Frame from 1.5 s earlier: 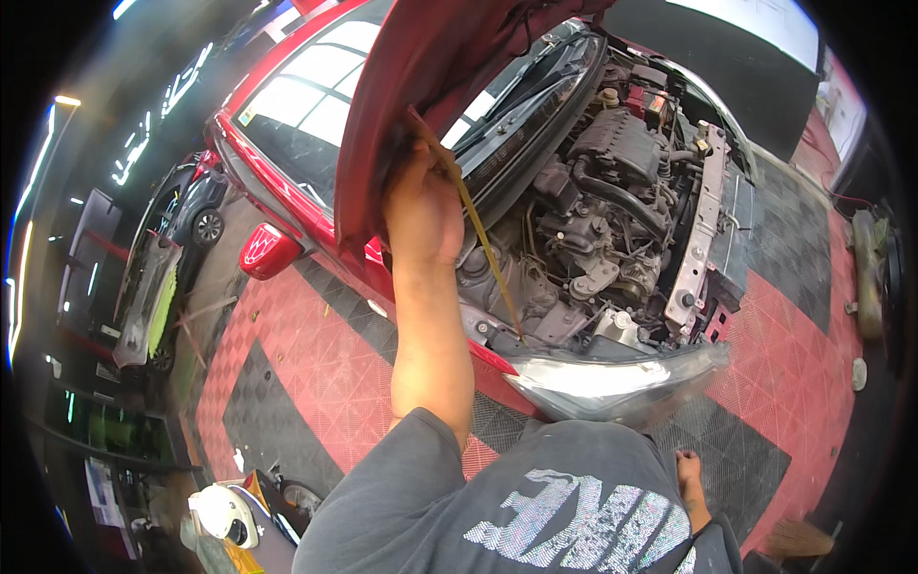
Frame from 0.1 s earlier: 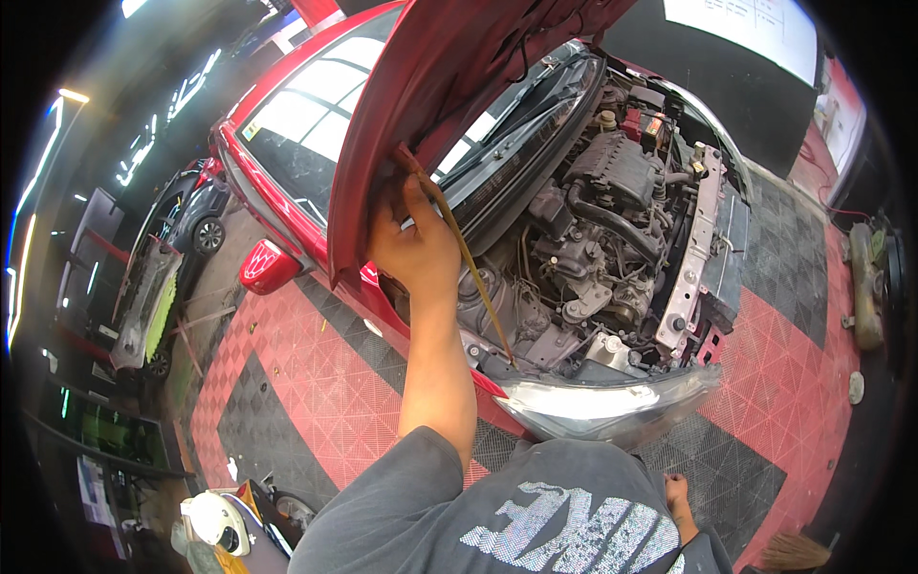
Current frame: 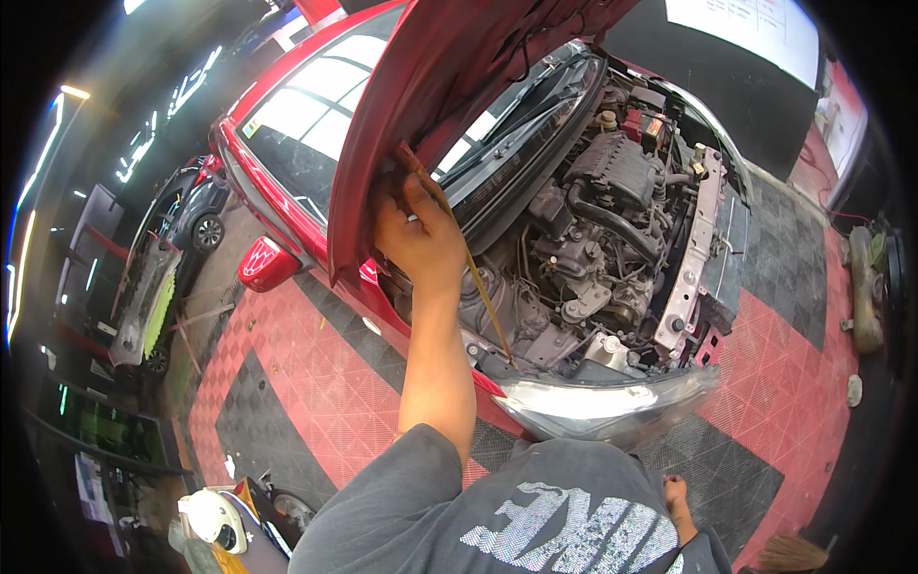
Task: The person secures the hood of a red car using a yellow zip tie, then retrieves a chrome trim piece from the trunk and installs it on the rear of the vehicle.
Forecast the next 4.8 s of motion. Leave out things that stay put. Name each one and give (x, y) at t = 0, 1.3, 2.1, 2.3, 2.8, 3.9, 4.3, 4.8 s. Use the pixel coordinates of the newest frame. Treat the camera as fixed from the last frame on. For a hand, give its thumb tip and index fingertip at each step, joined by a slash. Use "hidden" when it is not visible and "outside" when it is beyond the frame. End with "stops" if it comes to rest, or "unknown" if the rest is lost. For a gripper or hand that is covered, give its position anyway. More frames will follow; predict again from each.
left hand: (408, 178)/(409, 167) (419, 177)/(410, 167) (380, 200)/(380, 186) (388, 184)/(395, 167) (414, 167)/(421, 159) (582, 330)/(570, 310) (416, 174)/(418, 164) (413, 173)/(420, 169)
right hand: (663, 475)/(663, 479) (673, 454)/(674, 456) (686, 412)/(685, 413) (687, 414)/(687, 416) (696, 431)/(699, 433) (658, 340)/(659, 337) (611, 389)/(607, 365) (606, 393)/(601, 371)

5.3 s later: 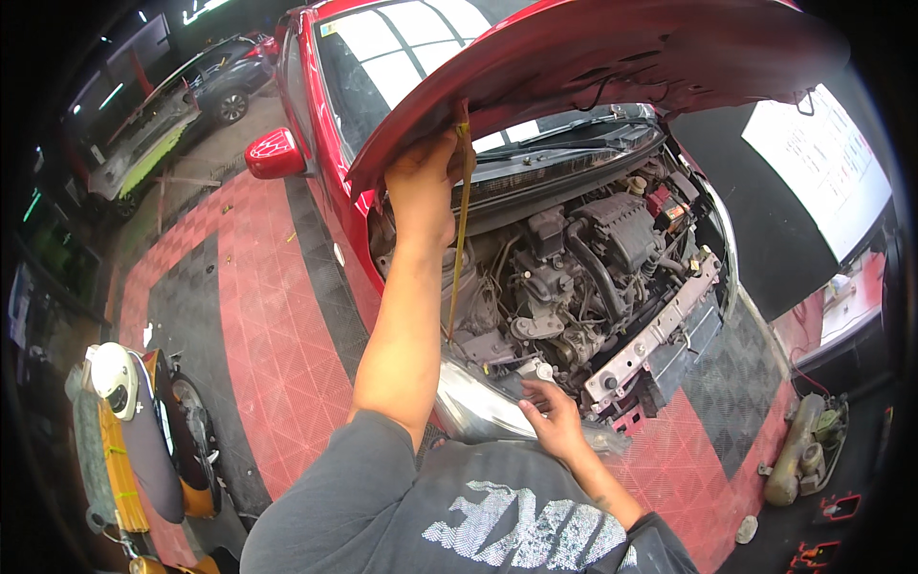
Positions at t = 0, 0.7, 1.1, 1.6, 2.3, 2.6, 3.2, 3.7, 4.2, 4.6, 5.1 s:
yellow tape strip, crumpled into a bunch: (468, 151) (461, 155) (441, 216) (441, 208) (511, 233) (479, 279) (516, 292) (560, 366) (569, 425) (561, 413) (553, 426)
left hand: (452, 132)/(465, 132) (465, 145)/(474, 144) (431, 207)/(439, 207) (424, 204)/(428, 207) (465, 269)/(466, 275) (477, 268)/(479, 264) (376, 374)/(382, 374) (425, 301)/(425, 297) (409, 191)/(407, 188) (461, 144)/(452, 141) (459, 130)/(452, 134)
right hand: (522, 405)/(526, 384) (525, 405)/(529, 385) (520, 336)/(521, 316) (453, 211)/(445, 226) (518, 229)/(509, 238) (460, 297)/(455, 306) (525, 302)/(522, 299) (580, 360)/(573, 356) (593, 412)/(586, 415) (585, 399)/(577, 401) (577, 410)/(570, 413)

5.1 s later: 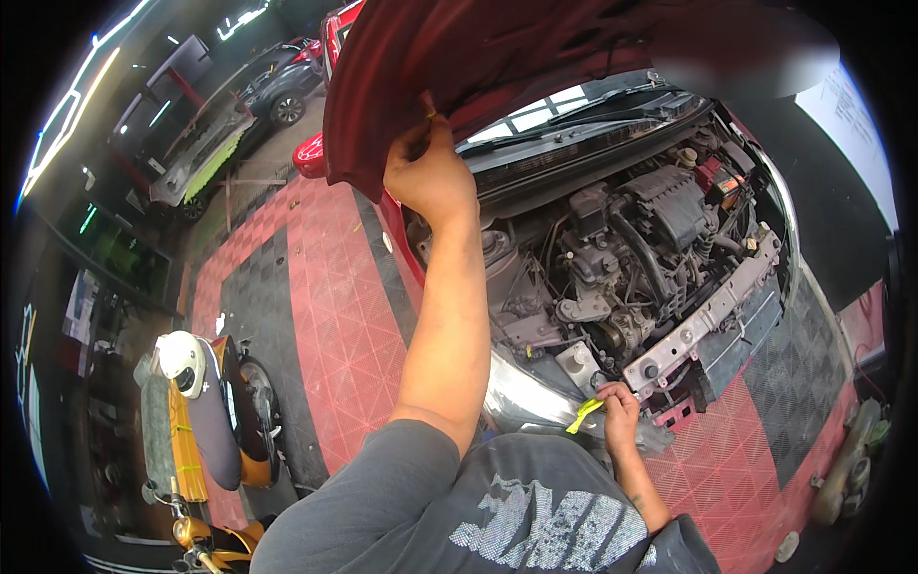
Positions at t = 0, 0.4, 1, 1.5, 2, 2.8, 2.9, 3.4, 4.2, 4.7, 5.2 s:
yellow tape strip, crumpled into a bunch: (585, 413) (588, 414) (596, 362) (453, 319) (449, 296) (428, 311) (427, 312) (428, 324) (434, 315) (420, 337) (511, 326)
yellow tape strip: hidden hidden (445, 153) (445, 153) (440, 159) (450, 151) (443, 151) (446, 153) (452, 150) (506, 237) (543, 354)
left hand: (438, 118)/(436, 123) (436, 110)/(441, 116) (537, 238)/(526, 223) (441, 292)/(452, 309) (458, 280)/(459, 293) (436, 296)/(439, 300) (436, 297)/(438, 300) (440, 311)/(439, 308) (445, 302)/(442, 295) (414, 298)/(420, 295) (499, 290)/(508, 300)
right hand: (609, 399)/(601, 401) (610, 401)/(602, 403) (611, 356)/(619, 341) (487, 321)/(484, 294) (445, 120)/(462, 116) (471, 114)/(466, 118) (454, 119)/(456, 122) (450, 116)/(454, 120) (450, 118)/(448, 134) (534, 252)/(537, 272) (572, 374)/(575, 382)

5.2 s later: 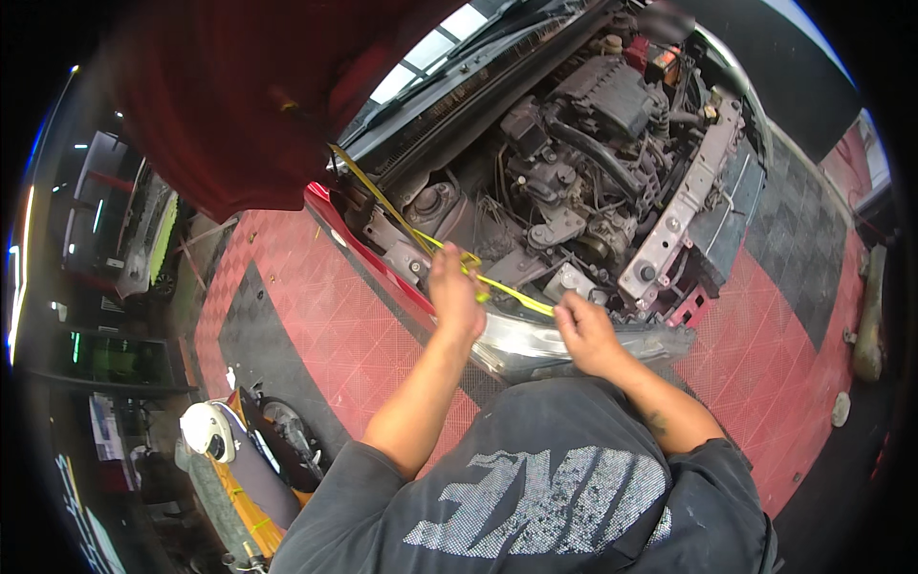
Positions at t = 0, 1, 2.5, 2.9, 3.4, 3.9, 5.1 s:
yellow tape strip, crumpled into a bunch: (475, 280) (576, 318) (556, 325) (566, 325) (565, 323) (558, 318) (520, 306)
left hand: (448, 247)/(462, 254) (550, 281)/(534, 255) (350, 150)/(335, 141) (353, 154)/(337, 146) (336, 146)/(332, 145) (335, 149)/(325, 145) (398, 262)/(402, 261)
right hand: (559, 308)/(565, 315) (564, 263)/(522, 280) (568, 287)/(571, 310) (581, 289)/(585, 313) (580, 287)/(584, 312) (569, 285)/(575, 305) (526, 263)/(514, 270)

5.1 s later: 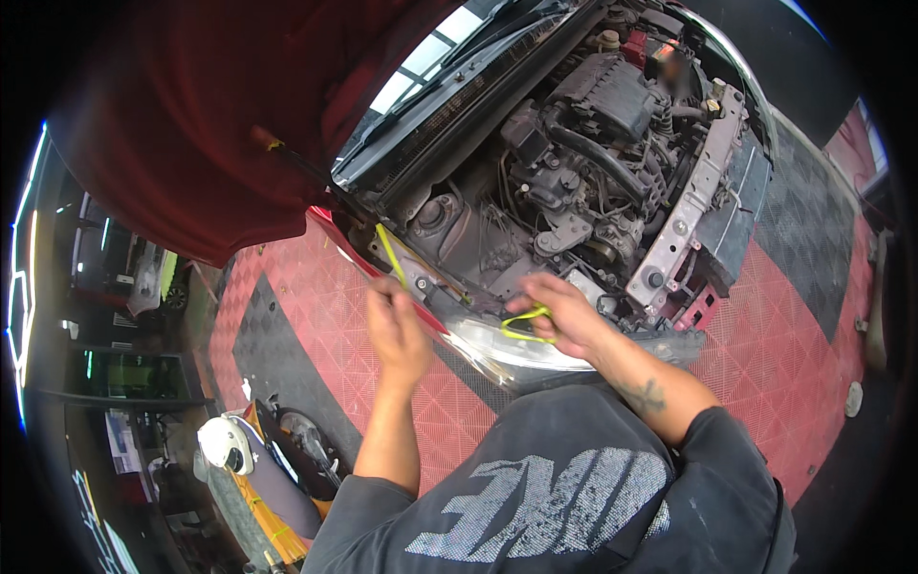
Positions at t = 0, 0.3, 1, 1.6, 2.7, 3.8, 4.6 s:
yellow tape strip, crumpled into a bunch: (525, 324) (460, 317) (620, 343) (603, 384) (576, 382) (579, 380) (572, 376)
long yellow tape strip: (390, 254) (435, 272) hidden hidden hidden hidden hidden
left hand: (400, 291)/(403, 290) (501, 350)/(499, 345) (416, 283)/(413, 282) (441, 272)/(434, 275) (438, 270)/(442, 262) (441, 261)/(452, 251) (444, 271)/(438, 265)
right hand: (529, 281)/(519, 288) (439, 269)/(435, 287) (626, 310)/(636, 337) (588, 366)/(608, 359) (556, 385)/(572, 388) (558, 380)/(574, 385) (551, 381)/(569, 384)

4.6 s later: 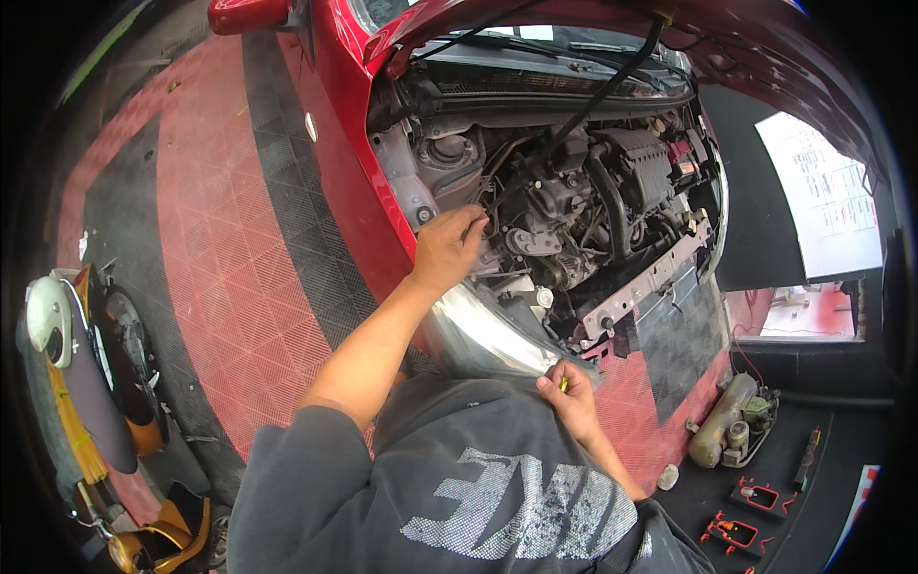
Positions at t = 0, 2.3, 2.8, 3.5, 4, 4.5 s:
yellow tape strip, crumpled into a bunch: (564, 383) hidden (526, 295) (504, 261) (464, 246) (465, 251)
left hand: (485, 222)/(479, 211) (482, 305)/(481, 298) (440, 242)/(426, 240) (437, 248)/(431, 242) (427, 243)/(431, 227) (424, 245)/(429, 225)
right hand: (538, 381)/(557, 389) (483, 292)/(481, 292) (522, 305)/(523, 304) (510, 261)/(499, 266) (459, 233)/(451, 243) (453, 239)/(446, 246)

